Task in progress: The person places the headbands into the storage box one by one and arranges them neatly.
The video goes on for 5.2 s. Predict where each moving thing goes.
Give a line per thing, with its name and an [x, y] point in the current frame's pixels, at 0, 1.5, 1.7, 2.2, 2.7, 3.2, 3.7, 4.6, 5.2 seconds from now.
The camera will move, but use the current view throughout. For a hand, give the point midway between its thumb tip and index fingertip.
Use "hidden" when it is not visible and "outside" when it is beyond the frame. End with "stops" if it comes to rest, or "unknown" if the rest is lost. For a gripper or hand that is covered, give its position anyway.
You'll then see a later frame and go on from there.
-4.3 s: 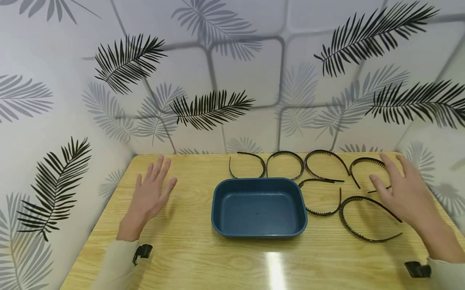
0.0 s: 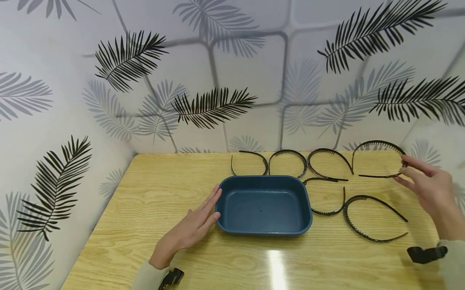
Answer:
black toothed headband: [379, 159] [358, 157] [350, 158] [332, 160] [318, 166] [304, 173] [291, 181] [270, 191] [253, 196]
right hand: [386, 159] [371, 158] [363, 159] [346, 161] [332, 164] [319, 168] [306, 173] [287, 182] [269, 183]

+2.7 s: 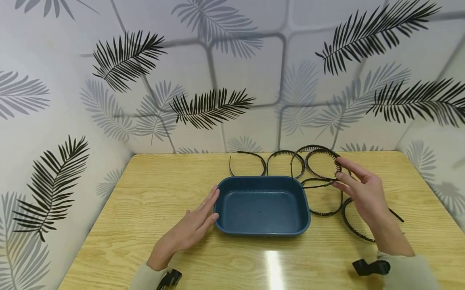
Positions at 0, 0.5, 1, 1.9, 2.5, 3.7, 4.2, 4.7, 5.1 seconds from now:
black toothed headband: [316, 166] [302, 173] [289, 181] [268, 191] [251, 196] [244, 207] stops
right hand: [329, 165] [317, 169] [304, 173] [285, 182] [267, 183] [258, 192] stops

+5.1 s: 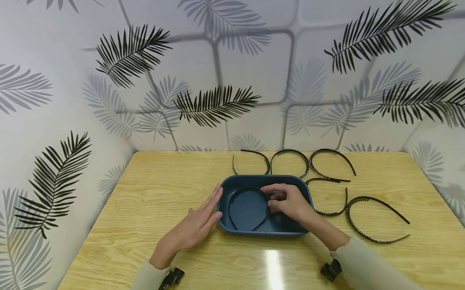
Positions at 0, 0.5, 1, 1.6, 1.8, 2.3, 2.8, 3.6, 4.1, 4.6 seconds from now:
right hand: [264, 193] [282, 184] [308, 172] [324, 161] [328, 156] [334, 151] [339, 155] [339, 160] [340, 161] [343, 160]

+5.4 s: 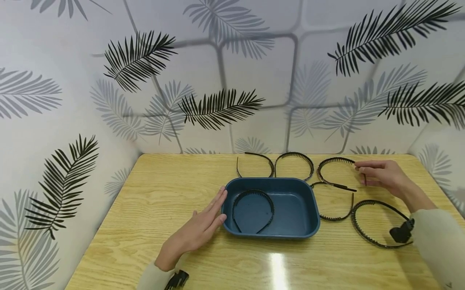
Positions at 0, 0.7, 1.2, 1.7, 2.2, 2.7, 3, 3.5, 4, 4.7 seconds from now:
black toothed headband: [341, 173] [340, 173] [338, 169] [334, 164] [325, 162] [318, 162] [310, 163] [296, 165] [285, 173] [269, 188]
right hand: [347, 165] [349, 166] [346, 161] [343, 157] [337, 155] [332, 156] [323, 157] [311, 158] [299, 165] [285, 177]

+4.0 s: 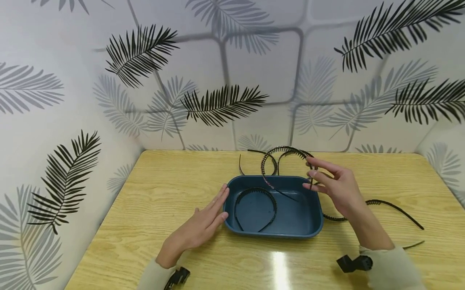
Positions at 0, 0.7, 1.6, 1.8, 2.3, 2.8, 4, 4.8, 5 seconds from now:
black toothed headband: [288, 172] [271, 186] [258, 198] [257, 200] [256, 204] [256, 205] stops
right hand: [303, 163] [288, 175] [276, 185] [275, 186] [273, 190] [271, 191] [272, 194] [270, 196] [269, 197]

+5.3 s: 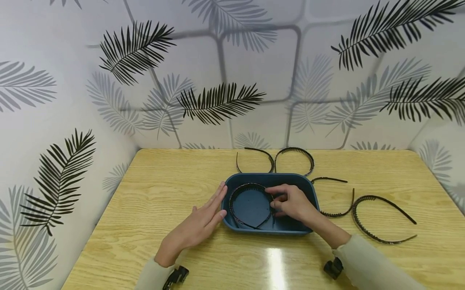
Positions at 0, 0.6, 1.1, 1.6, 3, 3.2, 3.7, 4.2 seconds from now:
right hand: [267, 194] [267, 193] [273, 186] [279, 182] [309, 156] [309, 154] [308, 151] [305, 156]

